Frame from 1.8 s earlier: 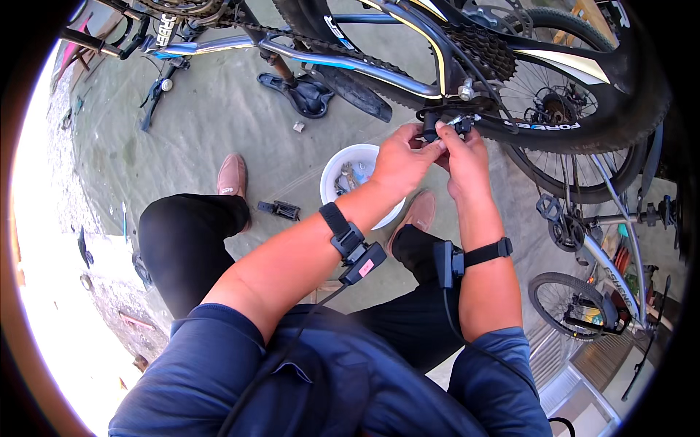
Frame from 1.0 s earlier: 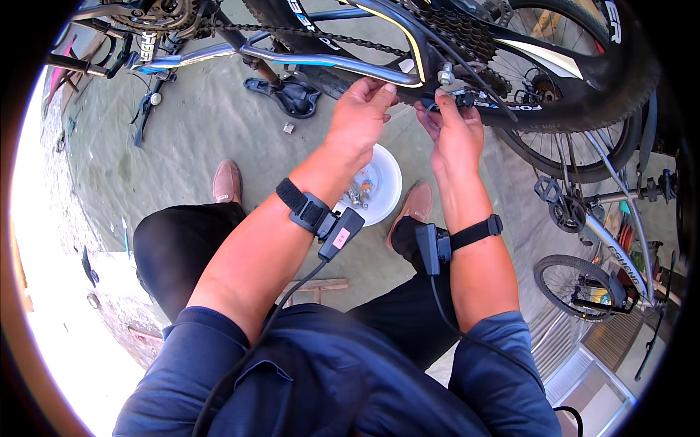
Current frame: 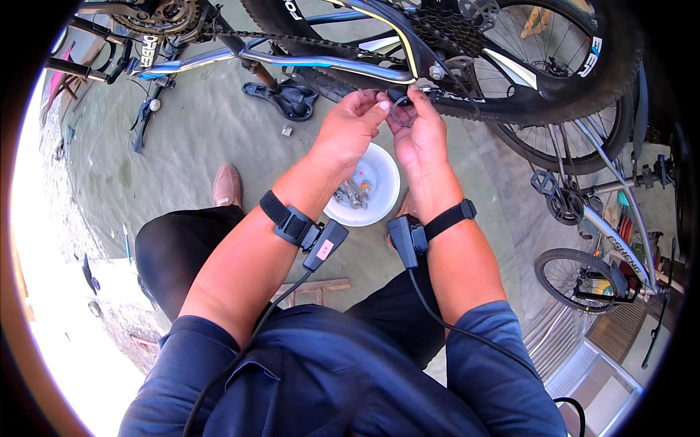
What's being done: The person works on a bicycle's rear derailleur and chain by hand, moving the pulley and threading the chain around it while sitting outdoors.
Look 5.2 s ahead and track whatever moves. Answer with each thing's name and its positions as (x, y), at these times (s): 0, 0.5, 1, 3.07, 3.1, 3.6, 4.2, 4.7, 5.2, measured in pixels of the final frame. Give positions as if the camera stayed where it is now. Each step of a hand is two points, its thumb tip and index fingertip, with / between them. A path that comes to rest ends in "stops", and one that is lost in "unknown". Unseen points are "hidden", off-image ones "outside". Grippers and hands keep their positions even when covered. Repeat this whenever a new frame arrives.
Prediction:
black rear derailleur: (413, 96) (407, 102) (403, 99) (402, 98) (402, 98) (378, 95) (354, 95) stops
bicycle chain: (323, 45) (320, 49) (319, 50) (324, 53) (323, 52) (307, 49) (290, 50) (285, 53) (296, 54)
left hand: (389, 102)/(385, 97) (402, 94)/(401, 97) (392, 92)/(394, 90) (400, 96)/(394, 89) (398, 96)/(391, 87) (368, 91)/(354, 79) (347, 83)/(332, 70) (335, 93)/(321, 83) (341, 88)/(326, 75)
right hand: (414, 89)/(408, 87) (402, 100)/(399, 101) (405, 107)/(401, 112) (450, 101)/(451, 94) (448, 100)/(448, 94) (415, 99)/(414, 94) (393, 100)/(396, 99) (382, 93)/(386, 90) (389, 93)/(392, 88)

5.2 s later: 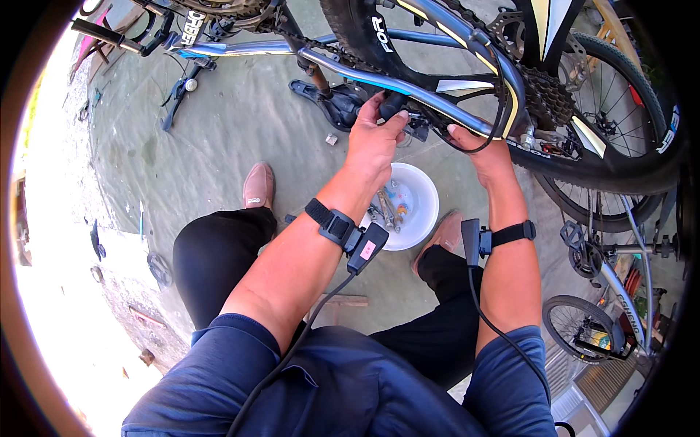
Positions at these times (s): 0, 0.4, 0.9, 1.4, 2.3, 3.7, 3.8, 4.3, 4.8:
black rear derailleur: (411, 118) (417, 116) (422, 118) (436, 121) (467, 138) (504, 169) (504, 168) (500, 156) (516, 159)
bicycle chain: (359, 63) (367, 54) (374, 58) (370, 59) (386, 67) (403, 77) (406, 77) (403, 73) (398, 69)
left hand: (405, 113)/(389, 94) (418, 110)/(412, 88) (403, 96)/(409, 94) (413, 104)/(414, 101) (443, 123)/(447, 128) (475, 154)/(493, 170) (475, 154)/(494, 170) (473, 150)/(494, 167) (491, 165)/(495, 182)
right hand: (452, 127)/(454, 122) (460, 132)/(464, 126) (462, 136)/(468, 126) (471, 136)/(471, 128) (505, 153)/(503, 146) (563, 171)/(561, 142) (561, 170)/(559, 141) (511, 190)/(504, 168) (529, 183)/(526, 164)

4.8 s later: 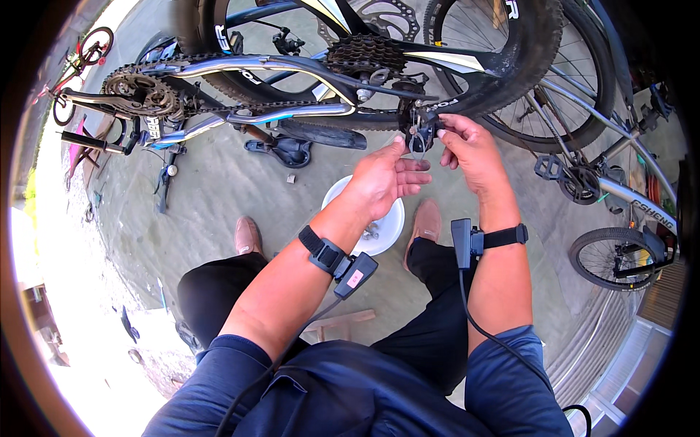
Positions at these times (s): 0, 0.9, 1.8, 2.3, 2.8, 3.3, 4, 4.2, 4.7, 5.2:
black rear derailleur: (419, 120) (442, 103) (417, 122) (407, 129) (403, 130) (398, 134) (398, 132) (406, 127) (416, 123) (412, 125)
left hand: (397, 137)/(416, 151) (401, 135)/(406, 136) (392, 136)/(394, 128) (380, 129)/(383, 127) (379, 131)/(384, 132) (384, 151)/(375, 135) (400, 155)/(375, 132) (410, 157)/(386, 134) (384, 134)/(375, 127) (368, 118)/(371, 119)
right hand: (440, 133)/(435, 119) (466, 112)/(457, 99) (443, 129)/(434, 120) (415, 131)/(417, 126) (414, 136)/(416, 134) (407, 136)/(408, 133) (408, 136)/(409, 130) (409, 138)/(419, 123) (417, 140)/(428, 117) (414, 140)/(421, 120)

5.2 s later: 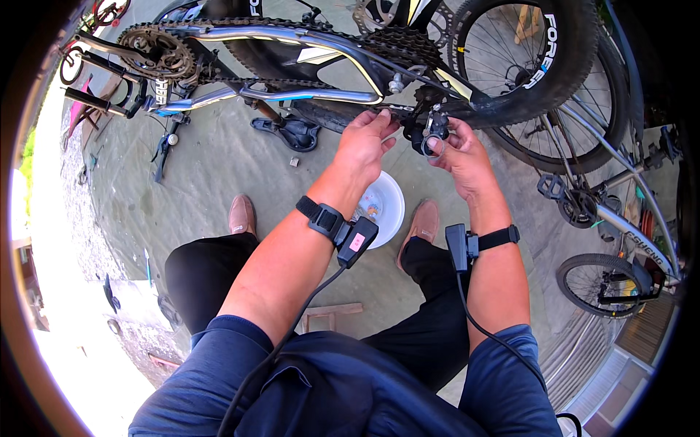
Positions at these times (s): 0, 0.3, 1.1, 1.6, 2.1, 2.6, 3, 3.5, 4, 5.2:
black rear derailleur: (430, 125) (424, 126) (420, 124) (419, 122) (416, 121) (410, 121) (398, 120) (396, 120) (397, 121) (409, 126)
bicycle chain: (306, 83) (304, 85) (303, 83) (303, 85) (304, 86) (299, 87) (298, 91) (302, 97) (304, 96) (301, 83)
left hand: (388, 111)/(390, 112) (386, 112)/(387, 113) (389, 117)/(390, 120) (384, 112)/(391, 115) (374, 106)/(385, 111) (378, 109)/(391, 112) (363, 110)/(376, 110) (360, 107)/(370, 108) (361, 103)/(372, 105) (385, 111)/(386, 110)
right hand: (431, 140)/(439, 121) (427, 137)/(433, 120) (424, 135)/(431, 118) (425, 133)/(430, 117) (423, 131)/(427, 114) (416, 131)/(416, 111) (414, 129)/(420, 109) (424, 110)/(436, 83) (433, 104)/(442, 91) (457, 131)/(462, 104)

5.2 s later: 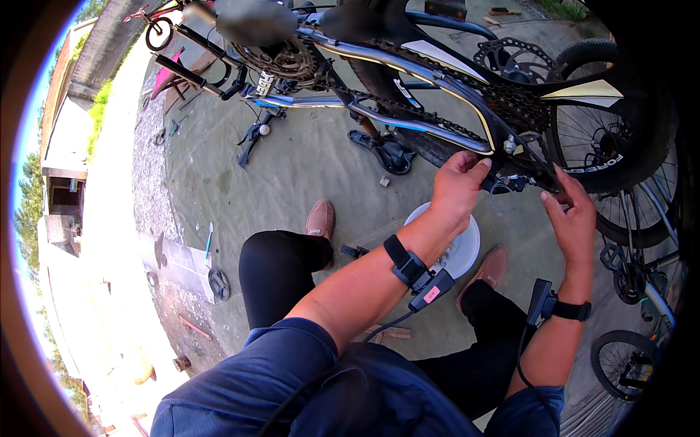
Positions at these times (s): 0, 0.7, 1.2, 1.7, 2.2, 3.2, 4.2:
black rear derailleur: (505, 178) (519, 180) (514, 179) (500, 173) (509, 172) (563, 165) (580, 135)
bicycle chain: (413, 113) (418, 111) (415, 109) (408, 109) (417, 111) (446, 112) (421, 102)
left hand: (486, 159)/(487, 157) (495, 161)/(496, 157) (505, 180)/(505, 179) (493, 178)/(490, 176) (503, 177)/(499, 175) (548, 178)/(558, 188) (564, 142)/(575, 162)
right hand: (546, 192)/(555, 167) (560, 171)/(565, 161) (556, 172)/(560, 159) (539, 176)/(544, 163) (550, 171)/(555, 160) (597, 141)/(601, 124) (603, 85)/(601, 69)

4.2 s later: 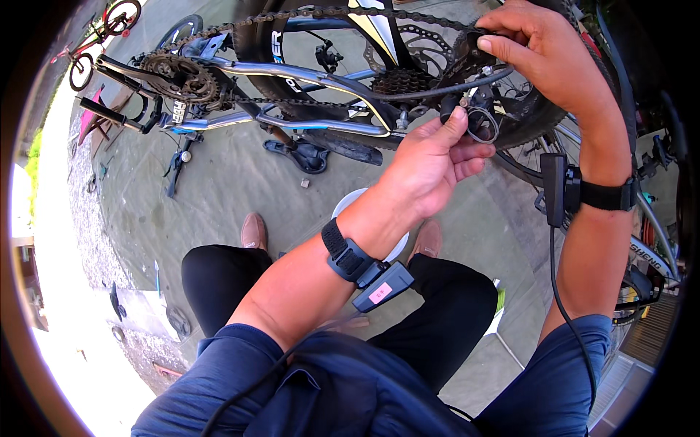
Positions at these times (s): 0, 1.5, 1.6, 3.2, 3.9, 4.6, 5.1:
black rear derailleur: (470, 98) (435, 118) (433, 120) (419, 119) (440, 115) (462, 126) (452, 120)
bicycle chain: (312, 103) (307, 100) (309, 101) (329, 56) (316, 52) (322, 72) (320, 68)
left hand: (457, 108)/(472, 124) (405, 121)/(419, 130) (400, 120)/(415, 130) (394, 119)/(414, 127) (418, 129)/(440, 146) (443, 138)/(455, 154) (399, 135)/(402, 133)
right hand: (487, 48)/(486, 34) (476, 98)/(479, 81) (473, 100)/(479, 83) (429, 137)/(429, 115) (458, 141)/(456, 121) (481, 143)/(479, 124) (472, 137)/(469, 118)

